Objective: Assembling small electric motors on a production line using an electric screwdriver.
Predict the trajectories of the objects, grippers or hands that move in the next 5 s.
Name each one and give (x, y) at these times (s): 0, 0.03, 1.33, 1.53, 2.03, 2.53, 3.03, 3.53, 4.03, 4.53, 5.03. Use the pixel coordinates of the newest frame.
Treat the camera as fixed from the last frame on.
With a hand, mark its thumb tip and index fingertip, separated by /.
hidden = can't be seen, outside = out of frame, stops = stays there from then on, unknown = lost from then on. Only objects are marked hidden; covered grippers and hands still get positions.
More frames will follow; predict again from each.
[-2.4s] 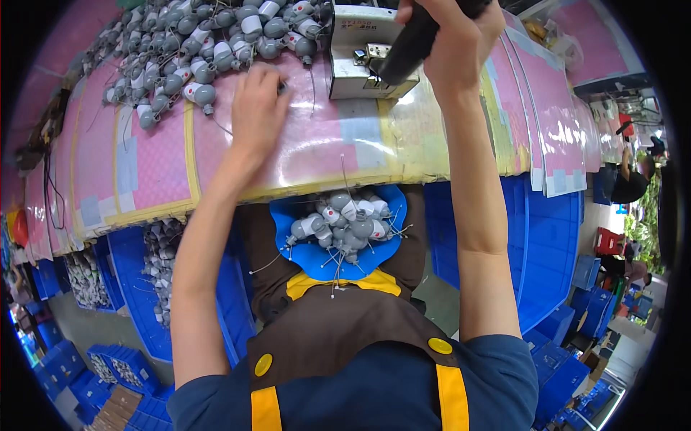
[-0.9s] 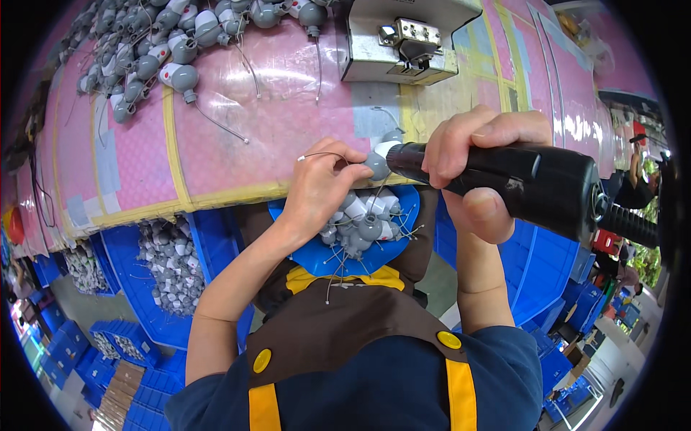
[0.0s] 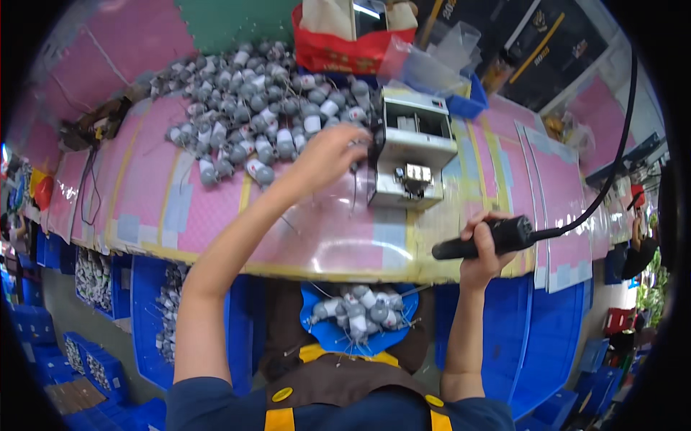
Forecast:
black electric screwdriver: (486, 239) (483, 239) (465, 231) (469, 233) (467, 222) (488, 158) (476, 218) (451, 230) (442, 233) (478, 226) (472, 180)
pile of grey and white motors: (259, 113) (261, 111) (268, 137) (282, 140) (293, 145) (298, 160) stops
grey and white motor: hidden hidden (346, 226) (346, 226) (346, 226) (369, 242) (389, 244) (389, 248) (391, 248) (395, 286) hidden
grey and white motor: hidden hidden hidden hidden hidden (359, 221) (359, 221) (359, 221) (359, 221) (359, 221) (390, 243)
left hand: (364, 171)/(372, 155) (365, 140)/(373, 124) (204, 137)/(199, 125) (242, 137)/(235, 124) (306, 148)/(281, 120) (351, 250)/(363, 237) (380, 262)/(384, 239) (383, 263)/(385, 240) (381, 265)/(384, 242) (370, 270)/(378, 251) (380, 247)/(383, 240)
right hand: (483, 228)/(494, 216) (478, 227)/(490, 215) (448, 219)/(465, 205) (450, 219)/(465, 206) (453, 208)/(468, 193) (494, 119)/(496, 115) (462, 200)/(464, 176) (427, 223)/(444, 199) (440, 237)/(452, 205) (496, 207)/(487, 181) (461, 159)/(457, 148)

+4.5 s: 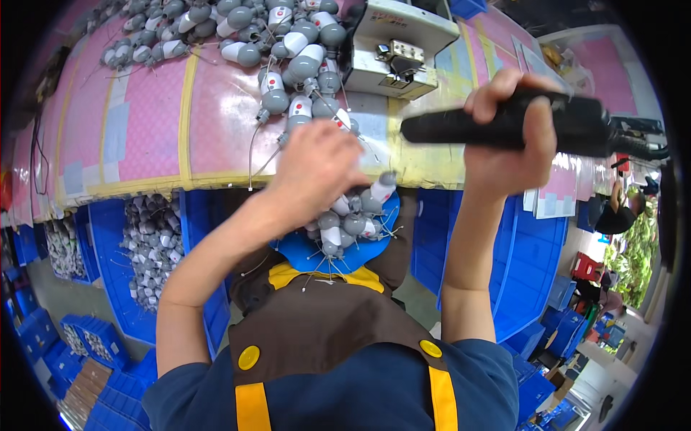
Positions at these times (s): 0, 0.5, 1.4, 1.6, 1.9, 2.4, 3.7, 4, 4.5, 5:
black electric screwdriver: (507, 124) (503, 62) (451, 121) (450, 127) (463, 125) (491, 38) (459, 128) (453, 130) (455, 156) (506, 137)
grey and white motor: (342, 121) (374, 138) (367, 130) (367, 131) (372, 129) hidden hidden hidden hidden hidden
grey and white motor: (299, 114) (299, 114) (299, 114) (299, 114) (299, 114) (288, 123) (367, 149) (365, 147) (366, 147) (323, 177)
left hand: (348, 172)/(357, 149) (359, 144)/(363, 135) (365, 145)/(364, 131) (365, 144)/(364, 131) (365, 144)/(365, 127) (309, 149)/(295, 120) (355, 164)/(350, 151) (349, 161)/(347, 152) (349, 160)/(347, 150) (312, 197)/(309, 171)
right hand: (535, 104)/(521, 70) (493, 31)/(484, 19) (446, 128)/(461, 84) (446, 147)/(464, 99) (474, 121)/(478, 86) outside (448, 114)/(454, 79) (458, 136)/(465, 94) (452, 172)/(460, 117) (528, 111)/(526, 101)

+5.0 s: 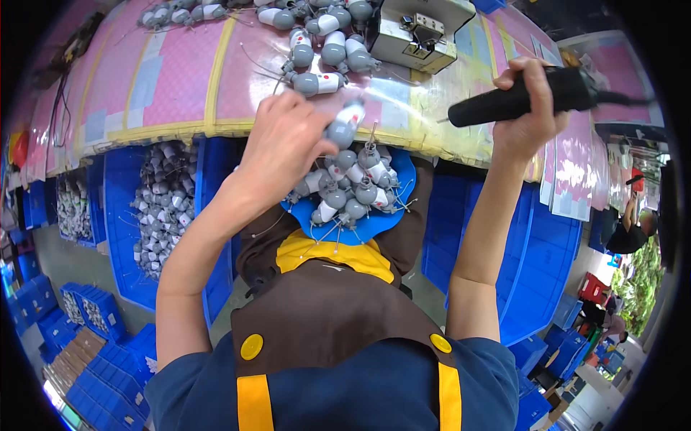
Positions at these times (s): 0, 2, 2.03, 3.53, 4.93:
black electric screwdriver: (520, 97) (484, 81) (485, 80) (511, 106) (514, 111)
blue scalloped plastic bowl: (348, 199) (157, 226) (156, 232) (224, 187) (137, 40)
left hand: (333, 148)/(332, 122) (192, 254)/(194, 236) (190, 255)/(190, 237) (156, 207)/(171, 199) (95, 107)/(106, 98)
right hand: (539, 71)/(537, 65) (476, 46)/(485, 50) (473, 45)/(484, 49) (499, 85)/(512, 79) (509, 86)/(522, 82)

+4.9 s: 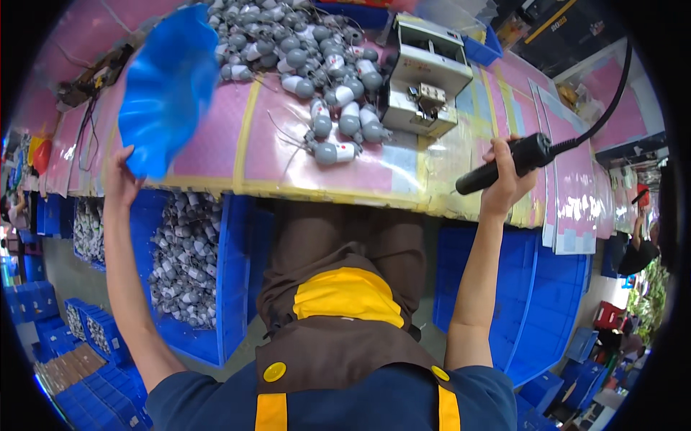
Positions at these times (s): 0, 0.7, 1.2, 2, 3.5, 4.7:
black electric screwdriver: (505, 164) (503, 159) (509, 153) (483, 52) (458, 141) (488, 67)
blue scalloped plastic bowl: (170, 92) (368, 250) (370, 249) (373, 242) stops
grey and white motor: (370, 124) (370, 124) (370, 124) (364, 110) (395, 177) (352, 223)
grey and white motor: (335, 153) (335, 153) (335, 153) (335, 153) (335, 153) (353, 152)
left hand: (128, 147)/(138, 141) (318, 227)/(318, 237) (314, 228)/(305, 232) (378, 147)/(388, 129) (381, 194)/(378, 188) (344, 162)/(344, 139)
right hand: (500, 142)/(512, 135) (492, 136)/(506, 132) (501, 131)/(510, 122) (479, 13)/(481, 14) (454, 162)/(466, 125) (510, 49)/(498, 44)

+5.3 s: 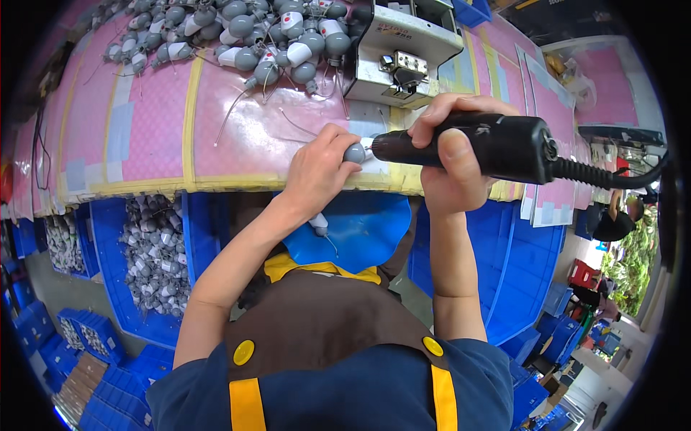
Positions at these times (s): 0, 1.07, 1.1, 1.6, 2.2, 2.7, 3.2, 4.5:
black electric screwdriver: (470, 147) (441, 170) (440, 167) (508, 47) (483, 158) (459, 159) (442, 152) (499, 109)
grey and white motor: (361, 151) (358, 152) (357, 154) (343, 232) (343, 232) (343, 232) (343, 232) hidden
grey and white motor: hidden hidden hidden (294, 26) (358, 162) (360, 163) (365, 168) (348, 220)
grey and white motor: hidden hidden hidden hidden (305, 71) (305, 71) (305, 71) (346, 135)
left hand: (356, 167)/(357, 140) (352, 169)/(353, 146) (351, 170)/(352, 147) (313, 51)/(314, 33) (355, 179)/(354, 152) (358, 179)/(355, 152) (359, 181)/(355, 154) (334, 155)/(334, 140)
right hand: (445, 132)/(465, 94) (401, 166)/(429, 121) (407, 162)/(432, 119) (541, 34)/(526, 19) (466, 143)/(485, 103) (439, 158)/(457, 111) (446, 185)/(456, 129) (504, 78)/(499, 61)

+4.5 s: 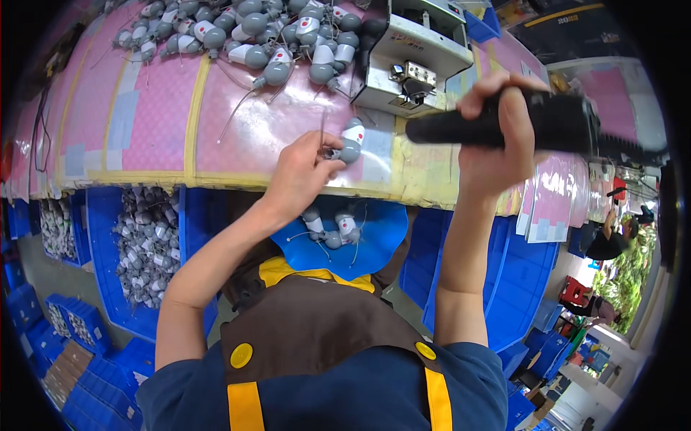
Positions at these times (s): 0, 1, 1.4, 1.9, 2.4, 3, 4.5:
black electric screwdriver: (505, 124) (456, 172) (442, 170) (448, 177) (520, 76) (485, 177) (527, 133)
grey and white motor: (351, 141) (362, 168) (360, 167) (360, 166) hidden hidden hidden
grey and white motor: (322, 64) (322, 64) (322, 64) (322, 64) (324, 63) (365, 170) hidden
left hand: (336, 160)/(337, 145) (344, 183)/(345, 176) (343, 186)/(345, 179) (344, 184)/(345, 177) (321, 98)/(332, 86) (345, 185)/(344, 176) (329, 145)/(341, 127)
right hand: (513, 95)/(508, 77) (443, 178)/(475, 127) (447, 198)/(465, 142) (448, 193)/(466, 143) (536, 35)/(527, 31) (504, 173)/(506, 120) (554, 119)/(545, 83)

